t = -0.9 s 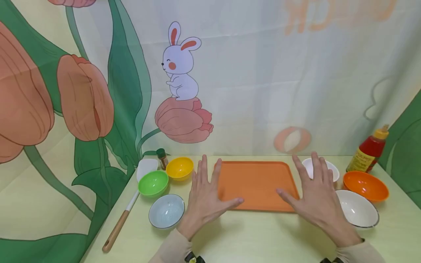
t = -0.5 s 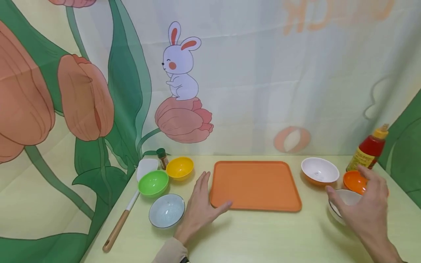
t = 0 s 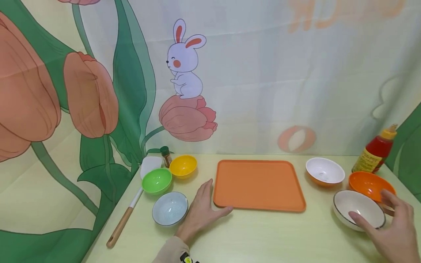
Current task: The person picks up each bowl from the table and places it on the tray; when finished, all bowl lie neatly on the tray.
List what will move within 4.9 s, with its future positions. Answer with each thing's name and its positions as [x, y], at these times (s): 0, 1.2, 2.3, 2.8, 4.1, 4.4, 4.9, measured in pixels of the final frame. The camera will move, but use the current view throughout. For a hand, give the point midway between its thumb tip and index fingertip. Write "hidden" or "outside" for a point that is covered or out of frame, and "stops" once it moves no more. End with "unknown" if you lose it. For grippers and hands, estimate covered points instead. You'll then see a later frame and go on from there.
cream bowl with dark rim: [359, 211] [350, 210] [276, 167] [253, 159] [226, 159] stops
right hand: [355, 195] [341, 202] [272, 164] [250, 156] [226, 156] stops

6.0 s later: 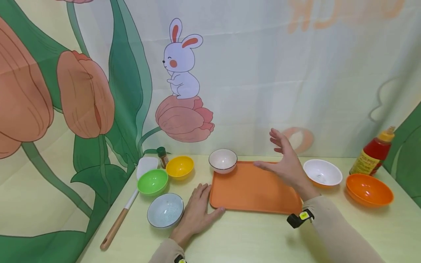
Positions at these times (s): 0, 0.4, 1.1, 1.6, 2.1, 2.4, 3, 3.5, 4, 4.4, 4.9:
orange bowl: [369, 191] [369, 191] [369, 191] [369, 191] [369, 191] [366, 191] [367, 191] [369, 186] [353, 168] [326, 157] [292, 151]
right hand: [259, 145] [287, 142] [347, 147] [365, 169] [367, 179] [364, 182] [360, 185] [363, 179] [344, 163] [320, 154] [288, 148]

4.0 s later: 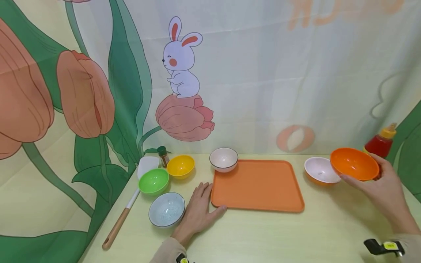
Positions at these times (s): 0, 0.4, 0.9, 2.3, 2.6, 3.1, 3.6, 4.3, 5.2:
orange bowl: [355, 166] [327, 155] [293, 149] [255, 160] stops
right hand: [345, 161] [321, 152] [288, 146] [254, 156] [253, 158] [254, 158] [261, 149] [282, 138] [324, 151]

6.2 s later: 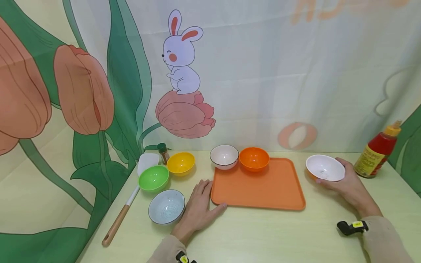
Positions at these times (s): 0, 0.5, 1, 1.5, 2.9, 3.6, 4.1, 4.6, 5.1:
orange bowl with white inside: [325, 169] [326, 169] [318, 161] [302, 157] [288, 161] stops
right hand: [319, 165] [319, 165] [311, 158] [297, 155] [284, 158] [292, 152] [310, 135] [315, 143] [304, 168]

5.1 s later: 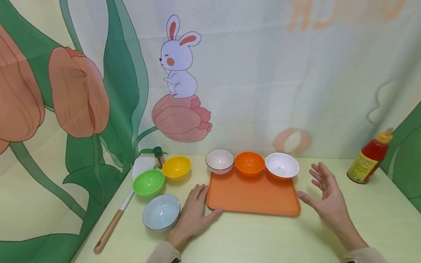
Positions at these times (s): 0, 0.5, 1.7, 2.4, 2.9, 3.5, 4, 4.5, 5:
light blue bowl: [161, 213] [161, 213] [161, 213] [161, 213] [161, 213] [161, 213] [161, 213] [165, 214] [186, 198]
right hand: [300, 173] [288, 188] [282, 194] unknown

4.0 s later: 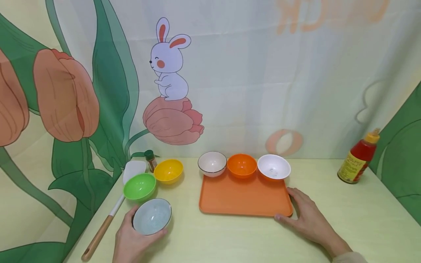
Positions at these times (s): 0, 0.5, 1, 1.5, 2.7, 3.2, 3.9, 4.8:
light blue bowl: [152, 217] [157, 218] [178, 202] [221, 186] [277, 192] [279, 196] stops
left hand: [157, 210] [163, 211] [182, 196] [221, 181] [273, 185] [274, 190] [257, 166] [202, 146]

